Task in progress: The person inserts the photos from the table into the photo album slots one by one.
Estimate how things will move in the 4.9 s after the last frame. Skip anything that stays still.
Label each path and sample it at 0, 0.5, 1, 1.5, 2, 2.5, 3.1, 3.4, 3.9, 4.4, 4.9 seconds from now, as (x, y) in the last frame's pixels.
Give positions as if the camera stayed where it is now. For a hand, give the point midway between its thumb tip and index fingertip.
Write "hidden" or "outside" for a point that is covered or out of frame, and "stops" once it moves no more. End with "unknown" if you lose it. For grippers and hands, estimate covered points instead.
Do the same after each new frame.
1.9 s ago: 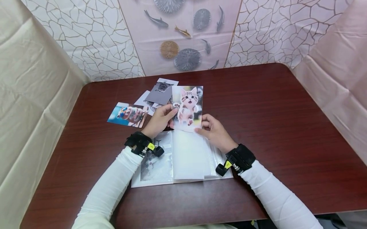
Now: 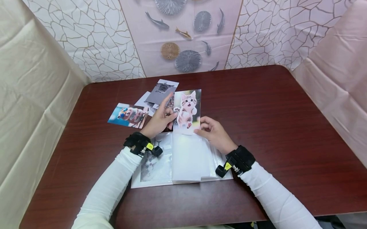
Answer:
left hand: (178, 103) (178, 103) (178, 105) (180, 109) (180, 109) stops

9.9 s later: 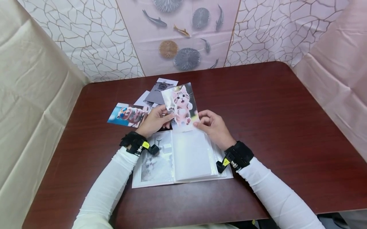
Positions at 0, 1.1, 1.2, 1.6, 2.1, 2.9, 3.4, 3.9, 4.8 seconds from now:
tabby kitten photo: (181, 108) (182, 114) (182, 114) (183, 115) (184, 116) (184, 119) (184, 121) (185, 124) (187, 131)
left hand: (177, 115) (180, 123) (181, 121) (174, 100) (177, 103) (179, 106) (179, 107) (181, 109) (183, 114)

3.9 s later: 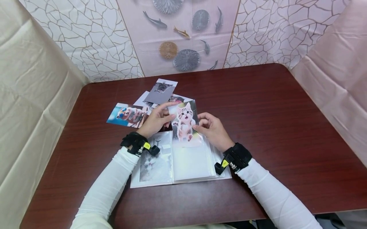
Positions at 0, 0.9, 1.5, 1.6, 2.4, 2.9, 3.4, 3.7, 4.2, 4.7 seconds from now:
tabby kitten photo: (185, 124) (186, 131) (187, 136) (187, 136) (187, 138) (187, 137) (187, 139) (187, 140) (187, 143) (187, 145)
left hand: (180, 110) (183, 114) (184, 117) (184, 117) (185, 118) (185, 118) (185, 119) (185, 119) (186, 122) (187, 123)

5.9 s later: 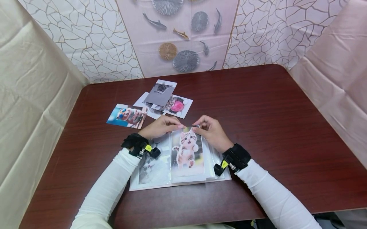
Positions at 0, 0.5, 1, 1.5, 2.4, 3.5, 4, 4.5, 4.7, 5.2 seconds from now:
left hand: (186, 127) (187, 129) (187, 131) (186, 131) (182, 128) (151, 125) (151, 131) (150, 132) stops
right hand: (196, 127) (196, 128) (196, 127) (197, 125) (198, 122) (196, 123) (190, 113) (181, 104) (172, 103) (157, 98)

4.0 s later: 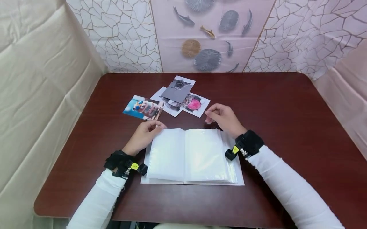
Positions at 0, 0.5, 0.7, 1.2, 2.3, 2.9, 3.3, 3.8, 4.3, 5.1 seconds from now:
grey cat photo with grey background: (178, 89) (178, 89) (178, 89) (176, 88) (179, 81) (180, 89) (172, 97) (177, 98) (177, 95) (176, 93)
right hand: (210, 113) (200, 103) (191, 102) (175, 94) (184, 78) (188, 85) (188, 90) (192, 93) (193, 95) (196, 89)

